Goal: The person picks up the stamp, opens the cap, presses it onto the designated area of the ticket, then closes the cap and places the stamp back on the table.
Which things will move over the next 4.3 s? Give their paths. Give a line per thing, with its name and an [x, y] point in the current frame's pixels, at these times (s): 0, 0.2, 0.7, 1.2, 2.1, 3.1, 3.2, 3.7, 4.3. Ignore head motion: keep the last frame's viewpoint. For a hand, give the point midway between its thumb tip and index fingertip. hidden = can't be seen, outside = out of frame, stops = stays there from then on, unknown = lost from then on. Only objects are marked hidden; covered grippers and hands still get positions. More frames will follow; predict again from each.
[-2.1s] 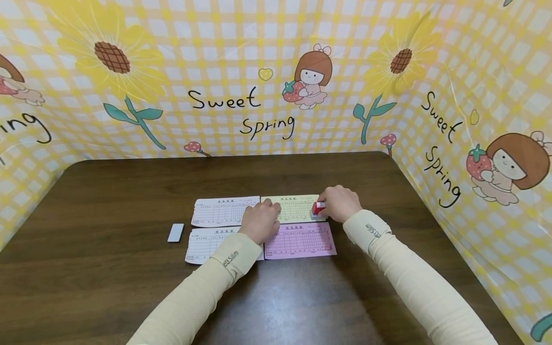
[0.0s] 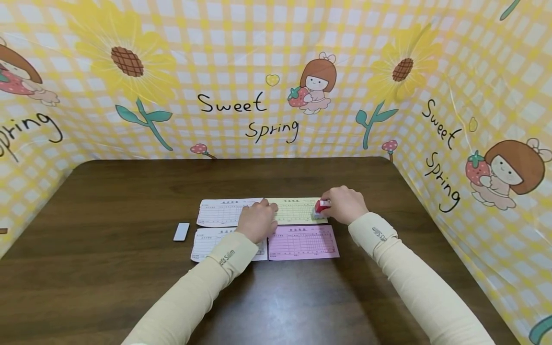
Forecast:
red and gray stamp: [321, 208] [321, 208] [317, 209] [313, 208] [305, 208] [300, 208] stops
left hand: [266, 215] [265, 215] [260, 214] [256, 214] [249, 212] [242, 212] [241, 211] [235, 212] [229, 213]
right hand: [312, 207] [311, 207] [307, 209] [303, 208] [296, 208] [290, 210] [289, 210] [288, 210] [285, 211]

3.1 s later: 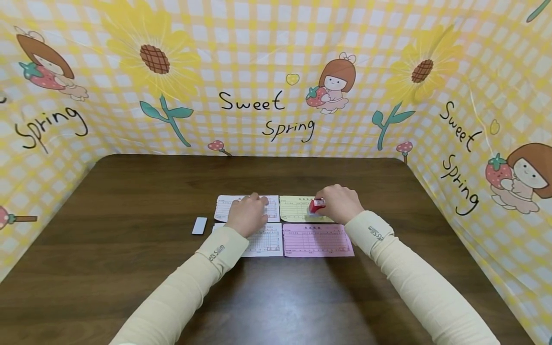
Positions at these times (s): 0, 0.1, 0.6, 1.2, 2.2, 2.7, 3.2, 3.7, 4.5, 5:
left hand: [258, 208] [257, 208] [251, 208] [245, 209] [237, 209] [231, 210] [226, 210] [222, 211] [213, 213] [207, 216]

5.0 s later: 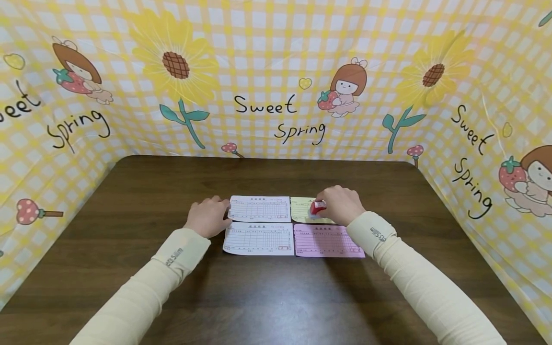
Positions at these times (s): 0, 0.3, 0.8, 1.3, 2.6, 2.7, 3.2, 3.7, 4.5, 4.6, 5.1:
light gray stamp cap: [214, 222] [214, 222] [214, 222] [216, 224] [214, 223] [214, 223] [216, 219] [219, 215] [224, 211] [225, 211] [229, 210]
left hand: [221, 214] [219, 216] [215, 223] [210, 224] [208, 223] [207, 222] [209, 218] [212, 215] [218, 212] [219, 212] [223, 212]

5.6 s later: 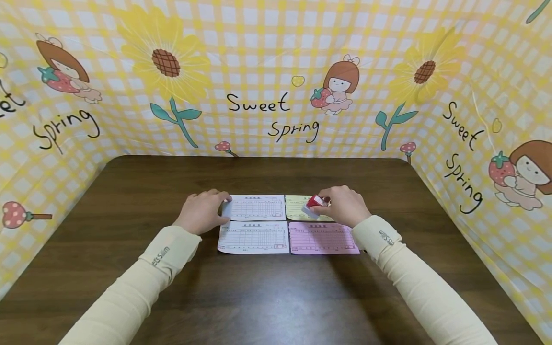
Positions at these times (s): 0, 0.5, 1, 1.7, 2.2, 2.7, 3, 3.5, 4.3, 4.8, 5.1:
red and gray stamp: [314, 203] [313, 203] [311, 203] [309, 202] [306, 202] [306, 203] [305, 203] [304, 203] stops
light gray stamp cap: [227, 208] [232, 207] [237, 207] [243, 206] [245, 206] [248, 205] [250, 204] [255, 203] [261, 200] [267, 200] [268, 201]
left hand: [221, 210] [227, 209] [232, 210] [236, 208] [238, 207] [242, 205] [244, 204] [249, 203] [255, 201] [261, 201] [262, 201]
right hand: [305, 206] [304, 204] [303, 203] [299, 203] [296, 204] [297, 204] [297, 204] [293, 203] stops

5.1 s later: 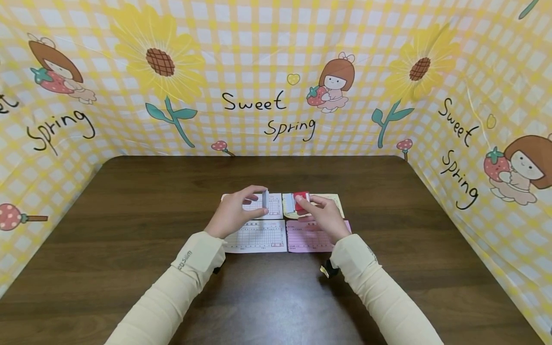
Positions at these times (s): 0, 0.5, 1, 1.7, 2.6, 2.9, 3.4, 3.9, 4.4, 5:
red and gray stamp: [298, 201] [294, 201] [291, 201] [288, 201] [289, 201] [290, 201] [288, 203] [287, 207] stops
light gray stamp cap: [265, 199] [268, 200] [271, 200] [273, 201] [275, 200] [276, 200] stops
left hand: [259, 200] [262, 200] [264, 200] [267, 201] [269, 200] stops
right hand: [287, 201] [285, 200] [282, 198] [280, 198] [280, 199] [280, 199] [279, 202] [277, 206] stops

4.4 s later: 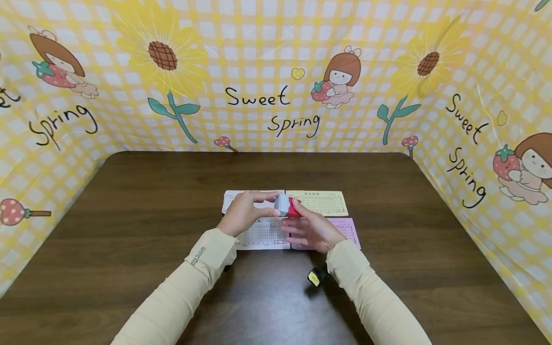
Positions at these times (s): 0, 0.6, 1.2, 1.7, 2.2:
light gray stamp cap: [279, 203] [281, 201] [285, 202] [286, 206] [290, 207]

